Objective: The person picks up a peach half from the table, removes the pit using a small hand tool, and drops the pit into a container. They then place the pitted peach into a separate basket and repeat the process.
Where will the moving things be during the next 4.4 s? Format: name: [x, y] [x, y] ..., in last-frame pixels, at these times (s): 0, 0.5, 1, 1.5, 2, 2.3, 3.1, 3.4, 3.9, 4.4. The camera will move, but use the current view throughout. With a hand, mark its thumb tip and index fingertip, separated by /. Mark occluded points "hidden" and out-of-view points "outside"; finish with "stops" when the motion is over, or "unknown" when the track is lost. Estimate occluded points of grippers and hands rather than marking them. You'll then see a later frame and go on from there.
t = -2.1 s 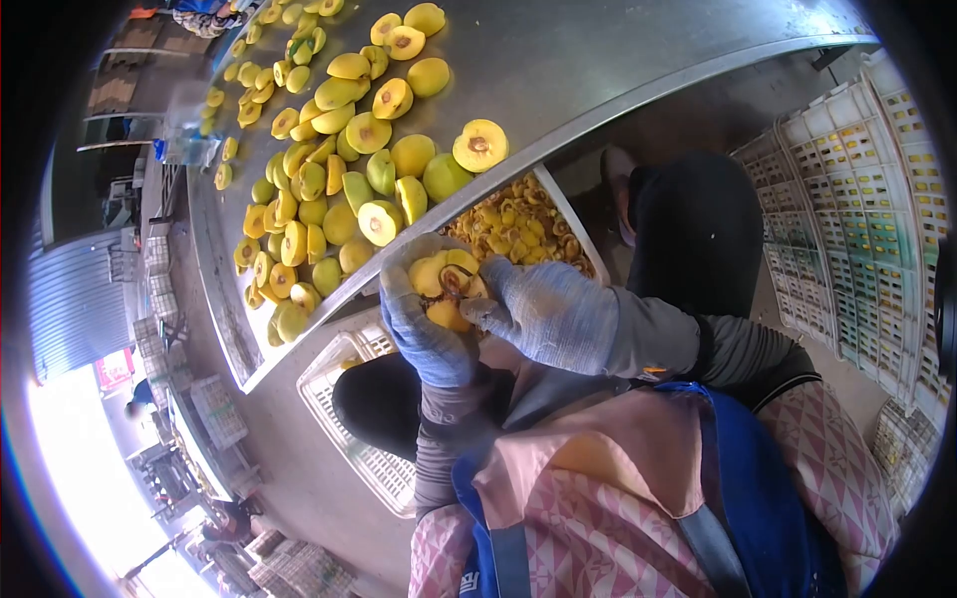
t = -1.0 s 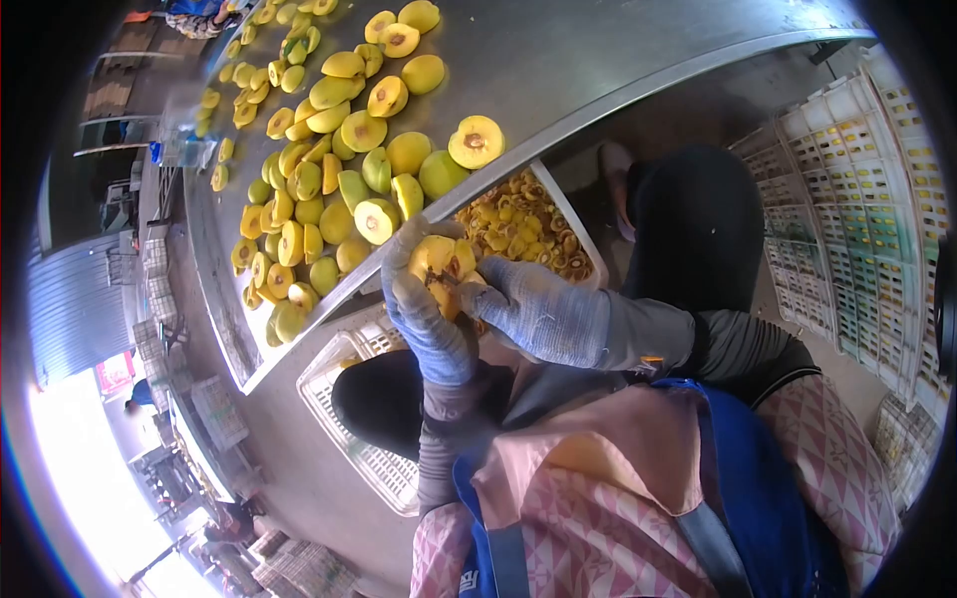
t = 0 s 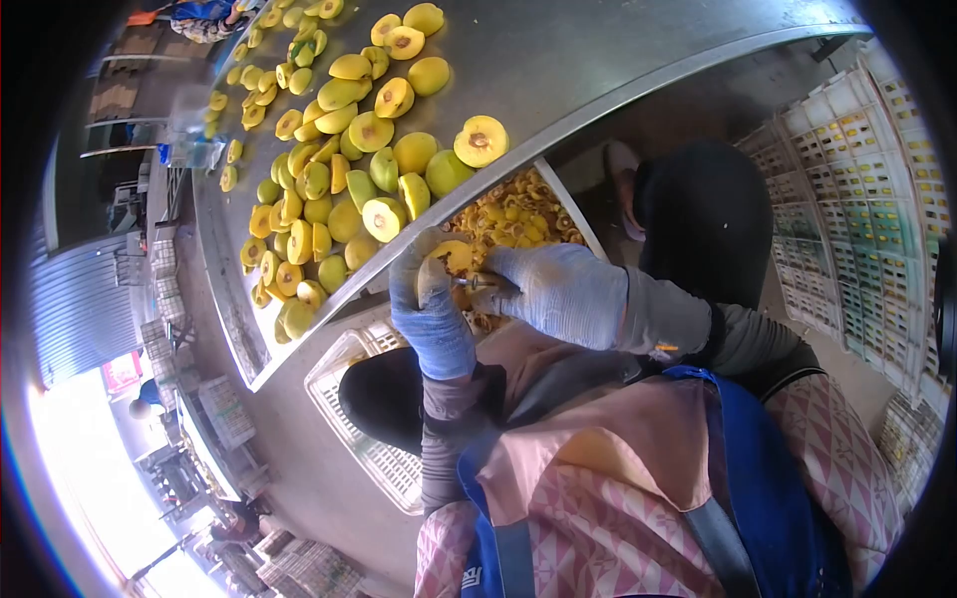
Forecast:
metal pitting tool: [473, 281] [473, 289] [482, 298] [471, 312] [481, 309] [471, 301] [466, 279] [465, 294] [474, 267] [485, 261]
yellow peach half: [453, 269] [457, 277] [433, 300] [352, 397] [409, 484] hidden hidden hidden hidden hidden
left hand: [431, 261]/[434, 236] [415, 273]/[440, 242] [358, 299]/[422, 255] [312, 414]/[326, 369] [343, 388]/[325, 364] [461, 318]/[465, 286] [443, 273]/[458, 259] [428, 265]/[451, 253] [374, 137]/[362, 115] [406, 90]/[385, 69]
right hand: [481, 312]/[482, 288] [485, 312]/[486, 285] [487, 309]/[499, 305] [478, 329]/[483, 295] [477, 324]/[493, 296] [474, 323]/[472, 302] [466, 295]/[483, 297] [471, 309]/[486, 315] [486, 294]/[494, 286] [495, 296]/[496, 277]

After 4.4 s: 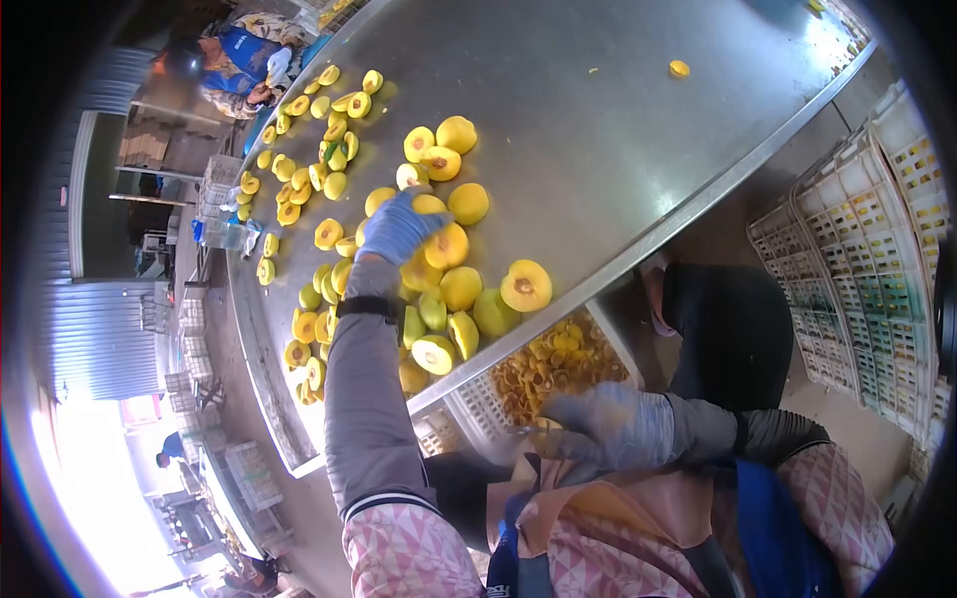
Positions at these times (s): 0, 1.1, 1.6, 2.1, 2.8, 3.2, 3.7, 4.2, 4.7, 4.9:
metal pitting tool: [541, 426] [534, 393] [535, 400] [551, 371] [526, 399] [529, 404] [534, 411] [527, 422] stops
yellow peach half: [383, 202] [513, 390] [514, 395] [523, 381] [505, 397] [513, 402] [503, 407] [516, 411] [513, 419] [514, 421]
left hand: [447, 221]/[424, 193] [465, 402]/[488, 348] [465, 395]/[495, 353] [479, 414]/[480, 355] [456, 408]/[476, 365] [478, 412]/[488, 368] [434, 411]/[483, 365] [452, 414]/[497, 376] [453, 409]/[506, 378] [454, 424]/[493, 390]
right hand: [552, 460]/[549, 435] [540, 423]/[552, 388] [543, 431]/[551, 393] [543, 405]/[551, 377] [530, 439]/[537, 398] [536, 442]/[542, 404] [539, 444]/[545, 408] [537, 447]/[546, 410] [539, 444]/[543, 414] [531, 453]/[543, 418]

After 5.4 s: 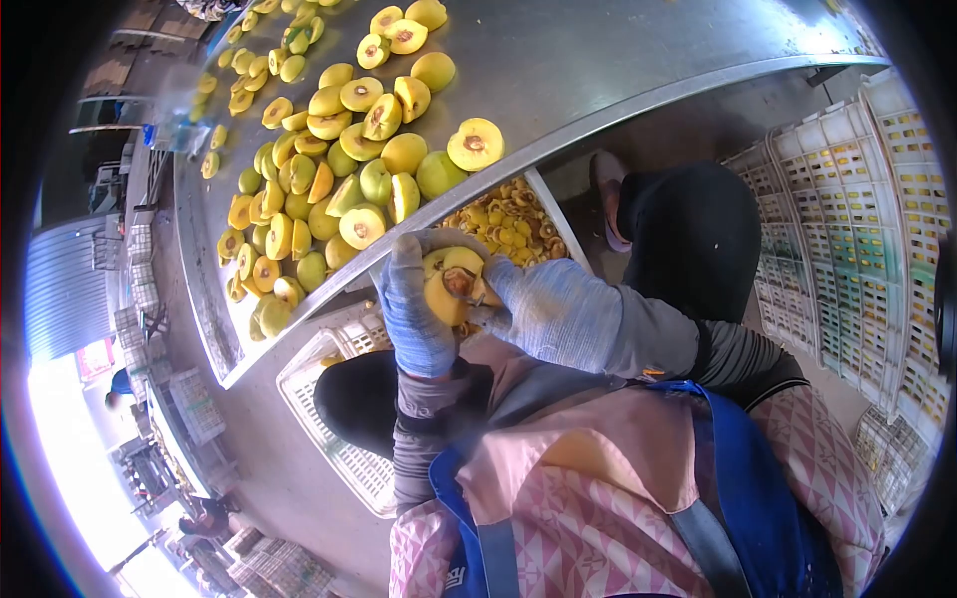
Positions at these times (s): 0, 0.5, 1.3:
left hand: [392, 244]/[457, 243] [395, 242]/[460, 242] [413, 238]/[466, 242]

